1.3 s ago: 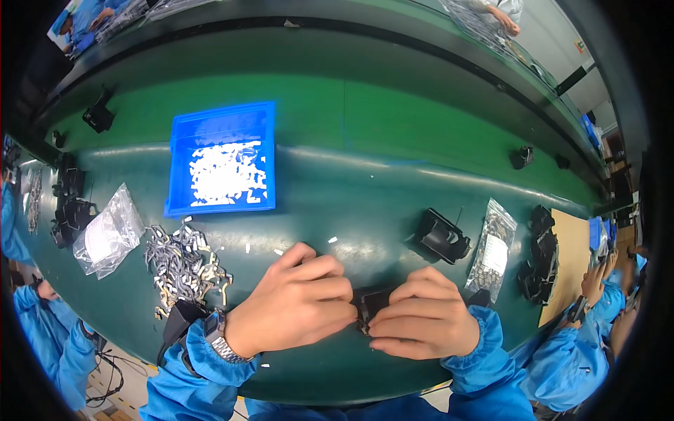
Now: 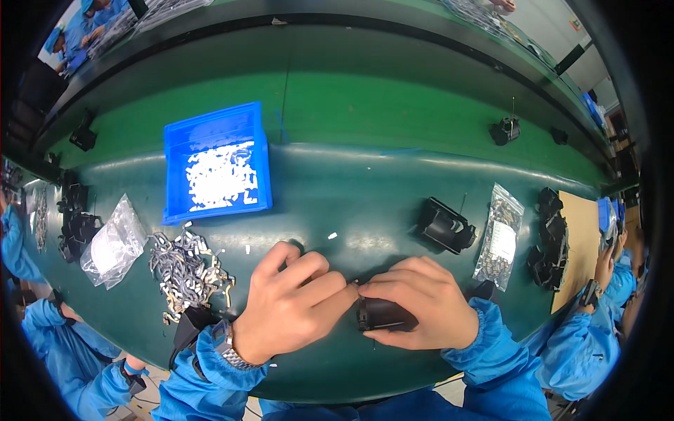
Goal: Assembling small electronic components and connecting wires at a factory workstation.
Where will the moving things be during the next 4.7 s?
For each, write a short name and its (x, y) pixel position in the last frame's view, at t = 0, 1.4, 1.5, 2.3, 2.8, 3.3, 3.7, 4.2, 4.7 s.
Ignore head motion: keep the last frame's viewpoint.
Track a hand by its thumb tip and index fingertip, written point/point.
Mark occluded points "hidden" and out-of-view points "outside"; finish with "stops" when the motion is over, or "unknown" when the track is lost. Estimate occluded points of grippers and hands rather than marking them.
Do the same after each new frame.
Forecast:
black plastic housing: (385, 312) (361, 292) (359, 292) (345, 297) (326, 304) (351, 294) (344, 336) (461, 97) (431, 85)
left hand: (340, 299)/(347, 294) (361, 323)/(364, 312) (360, 323)/(365, 311) (364, 323)/(366, 309) (364, 322)/(365, 308) (369, 325)/(371, 312) (367, 319)/(370, 309) (373, 315)/(376, 298) (370, 295)/(374, 285)
right hand: (372, 331)/(364, 292) (386, 329)/(388, 321) (387, 325)/(388, 317) (386, 320)/(381, 316) (383, 323)/(383, 315) (381, 323)/(389, 303) (400, 309)/(370, 269) (437, 111)/(464, 90) (430, 255)/(438, 200)

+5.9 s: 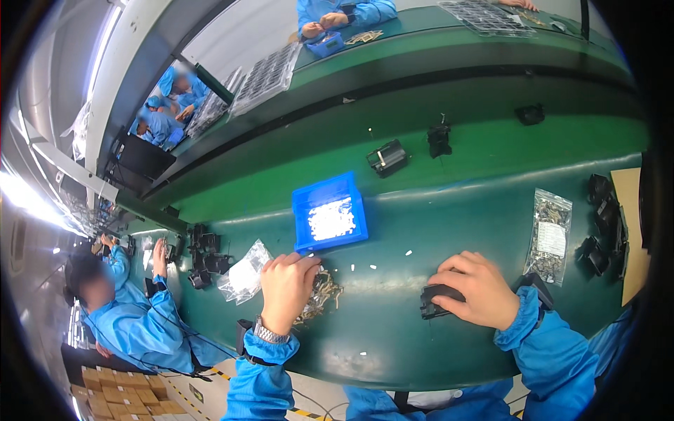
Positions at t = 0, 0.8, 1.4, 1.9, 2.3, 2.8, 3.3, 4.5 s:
bent gray metal strip: hidden hidden (425, 292) (433, 284) (438, 285) (440, 285) (446, 260) (401, 260)
left hand: (314, 266)/(316, 263) (329, 279)/(331, 277) (428, 298)/(445, 263) (423, 291)/(424, 266) (422, 277)/(426, 264) (424, 278)/(424, 268) (404, 259)/(407, 240) (383, 261)/(381, 259)
right hand: (437, 302)/(434, 286) (435, 309)/(431, 287) (432, 298)/(438, 290) (445, 291)/(448, 286) (447, 288)/(450, 283) (447, 287)/(451, 283) (457, 274)/(459, 271) (444, 293)/(446, 285)

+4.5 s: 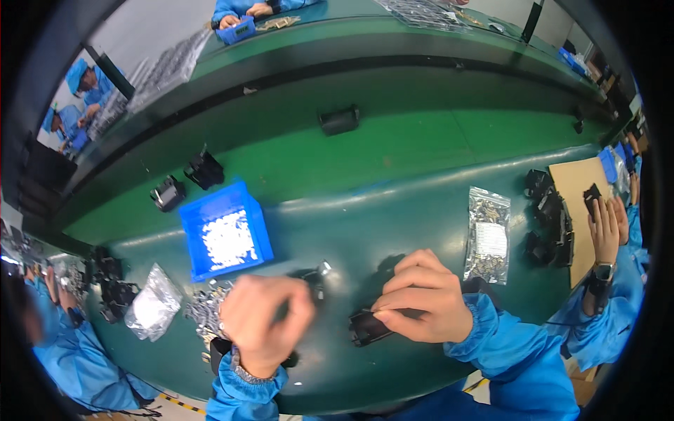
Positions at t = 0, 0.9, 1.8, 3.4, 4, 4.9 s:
black plastic housing: (375, 324) (382, 326) (390, 323) (389, 321) (387, 319) (389, 326)
bent brass metal strip: hidden (369, 319) (382, 349) (376, 340) (370, 334) (368, 334)
left hand: (296, 288)/(293, 289) (363, 321)/(360, 314) (363, 351)/(377, 313) (368, 347)/(378, 312) (359, 337)/(353, 330) (347, 330)/(345, 327)
right hand: (375, 315)/(377, 308) (375, 328)/(375, 318) (415, 353)/(398, 352) (399, 352)/(385, 348) (386, 344)/(380, 338) (378, 340)/(366, 311)

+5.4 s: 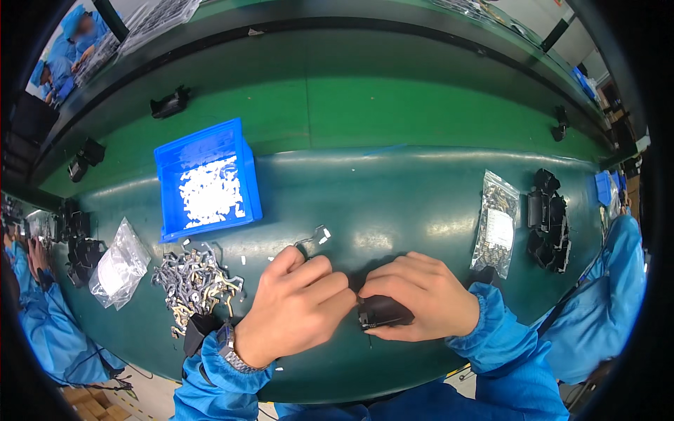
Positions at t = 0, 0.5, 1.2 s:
black plastic housing: (384, 310) (386, 297) (384, 276)
left hand: (340, 307)/(340, 303) (360, 323)/(364, 309) (359, 315)/(360, 303)
right hand: (373, 326)/(364, 292) (392, 323)/(366, 291) (388, 315)/(390, 302)

